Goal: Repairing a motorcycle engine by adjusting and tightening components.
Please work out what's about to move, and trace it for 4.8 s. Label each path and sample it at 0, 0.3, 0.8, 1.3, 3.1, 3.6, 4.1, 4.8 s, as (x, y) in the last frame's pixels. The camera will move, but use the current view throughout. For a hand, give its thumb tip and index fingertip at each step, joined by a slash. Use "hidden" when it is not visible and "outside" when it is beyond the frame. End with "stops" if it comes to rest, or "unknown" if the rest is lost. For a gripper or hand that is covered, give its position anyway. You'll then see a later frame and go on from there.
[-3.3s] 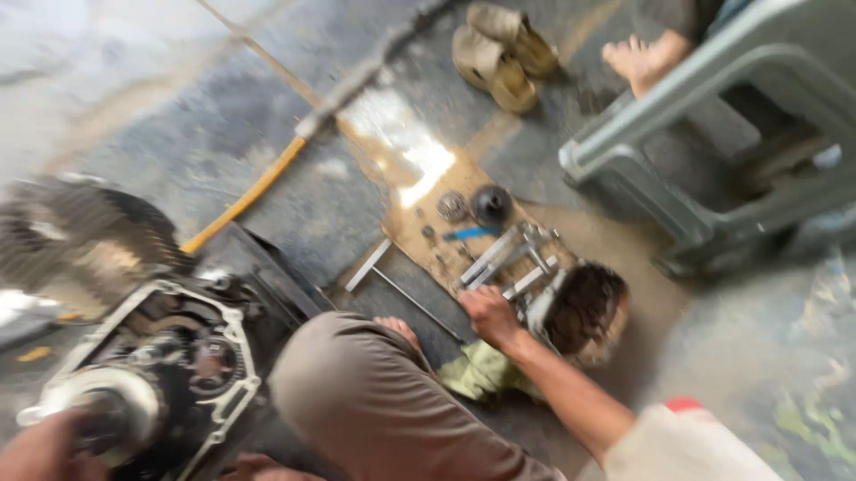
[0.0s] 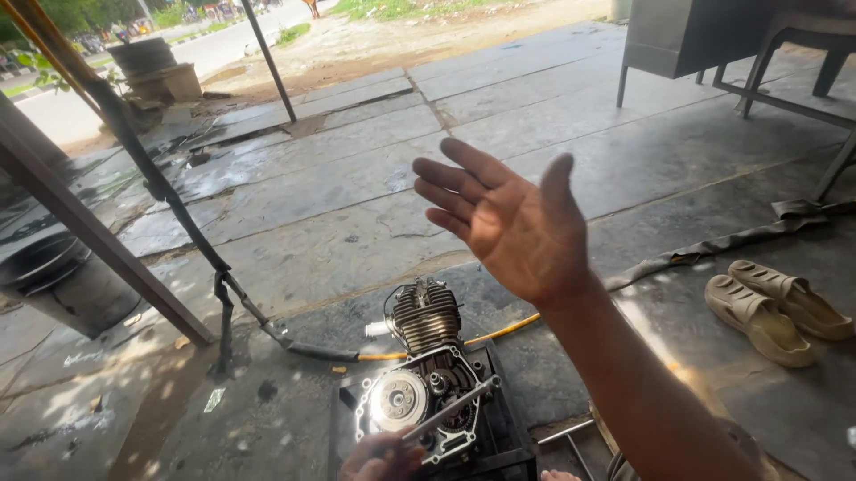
long silver ring spanner: hidden (429, 414) (419, 431) outside outside outside (385, 480) (393, 458)
right hand: (572, 147)/(446, 146) (643, 174)/(504, 156) (641, 173)/(507, 151) (637, 145)/(564, 158) (519, 186)/(486, 206) (483, 19)/outside (562, 85)/(513, 88) (414, 473)/(419, 471)

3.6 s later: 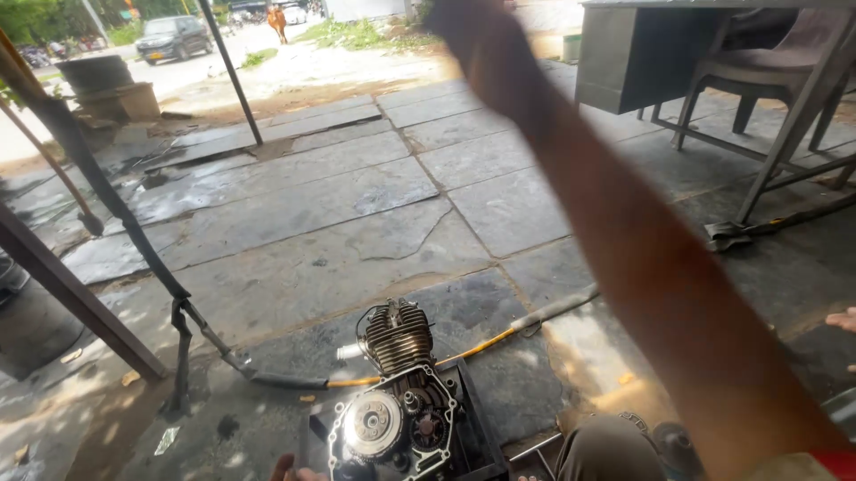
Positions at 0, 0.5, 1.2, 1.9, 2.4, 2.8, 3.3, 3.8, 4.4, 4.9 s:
long silver ring spanner: outside outside outside (378, 414) (410, 430) (399, 419) (404, 417) (389, 480) (438, 351) (451, 351)
right hand: (425, 69)/(384, 45) (493, 123)/(454, 124) outside (375, 409)/(387, 428) (412, 432)/(416, 441) (394, 421)/(407, 425) (397, 418)/(415, 424) (379, 462)/(378, 473) (437, 329)/(425, 329) (447, 335)/(432, 326)

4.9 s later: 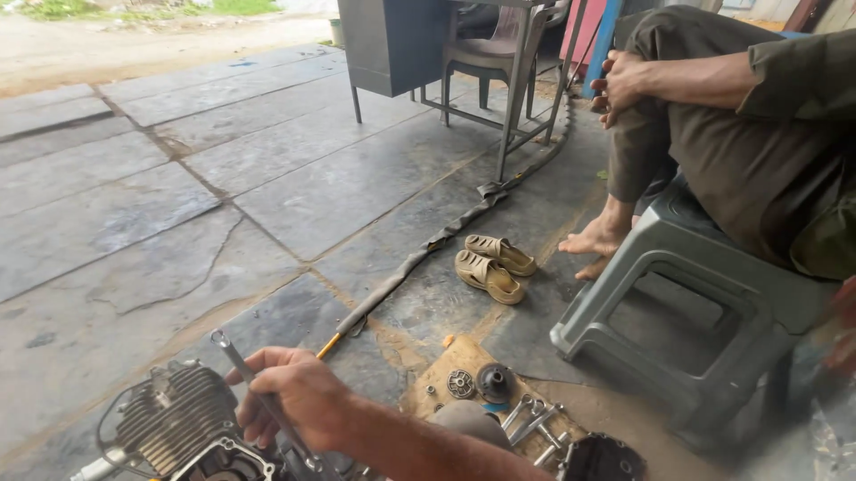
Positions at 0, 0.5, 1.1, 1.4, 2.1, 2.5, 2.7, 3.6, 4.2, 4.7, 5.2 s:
long silver ring spanner: (267, 401) (280, 394) (248, 441) (274, 383) outside outside outside (201, 460) outside (187, 471) outside
right hand: (256, 384)/(234, 378) (266, 363)/(244, 366) (224, 412)/(211, 422) (262, 355)/(247, 366) outside outside outside outside outside outside (224, 469)/(247, 461)

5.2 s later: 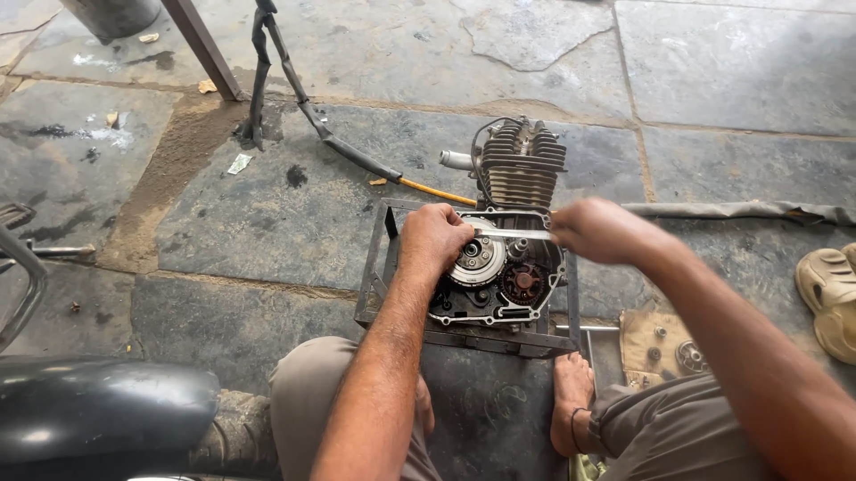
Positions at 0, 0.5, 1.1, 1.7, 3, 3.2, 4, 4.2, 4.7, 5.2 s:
long silver ring spanner: (528, 235) (512, 287) (516, 270) (515, 277) (460, 308) (444, 298) (528, 274) (513, 298) (514, 305) (528, 293)
left hand: (469, 231)/(460, 230) (476, 230)/(475, 223) (461, 255)/(457, 254) (458, 255)/(455, 255) (457, 237)/(449, 237) (452, 235)/(448, 229) (464, 259)/(461, 262) (465, 259)/(460, 261) (472, 253)/(473, 252) (476, 255)/(472, 259)
right hand: (554, 237)/(567, 247) (533, 328)/(518, 311) (546, 271)/(538, 274) (543, 286)/(539, 287) (452, 331)/(441, 326) (439, 327)/(432, 325) (557, 264)/(552, 259) (531, 320)/(531, 327) (522, 317)/(508, 312) (540, 299)/(539, 304)

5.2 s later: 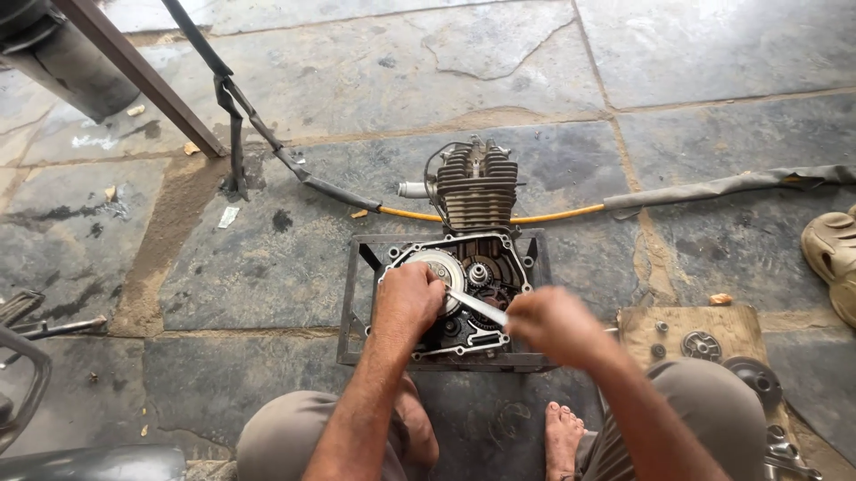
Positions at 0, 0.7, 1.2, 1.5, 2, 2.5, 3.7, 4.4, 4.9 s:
long silver ring spanner: (495, 315) (479, 282) (467, 312) (429, 329) (502, 285) (506, 261) (485, 303) (787, 269) (477, 290)
left hand: (436, 283)/(433, 286) (416, 261)/(414, 264) (420, 266)/(416, 267) (433, 257)/(429, 254) (437, 268)/(432, 272) (440, 270)/(435, 272) (423, 287)/(422, 286) (392, 225)/(404, 228) (419, 248)/(429, 252)
right hand: (506, 322)/(508, 326) (516, 296)/(509, 286) (489, 341)/(490, 352) (419, 368)/(409, 368) (544, 290)/(540, 281) (556, 244)/(556, 225) (509, 305)/(506, 295) (713, 292)/(705, 274) (496, 304)/(490, 301)

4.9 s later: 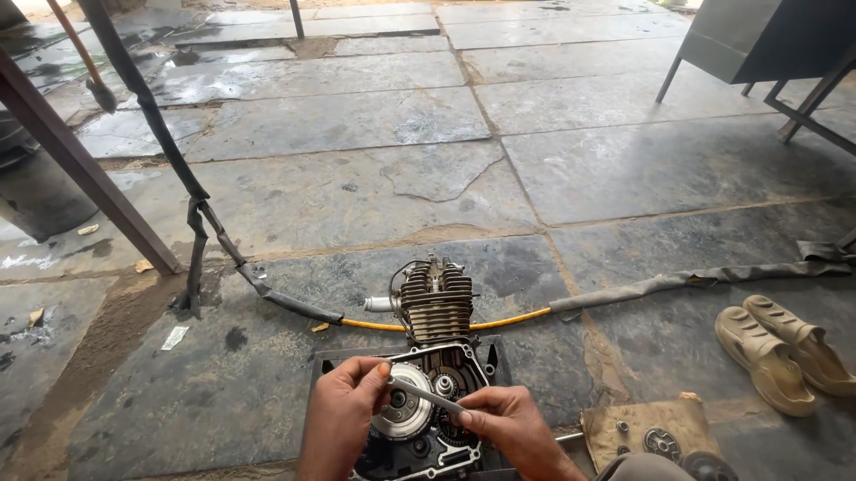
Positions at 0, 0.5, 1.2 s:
long silver ring spanner: (441, 402) (419, 415) (391, 424)
left hand: (383, 365)/(392, 367) (390, 378)/(403, 372) (353, 356)/(366, 345)
right hand: (460, 415)/(454, 411) (430, 451)/(427, 451) (549, 244)/(649, 120)

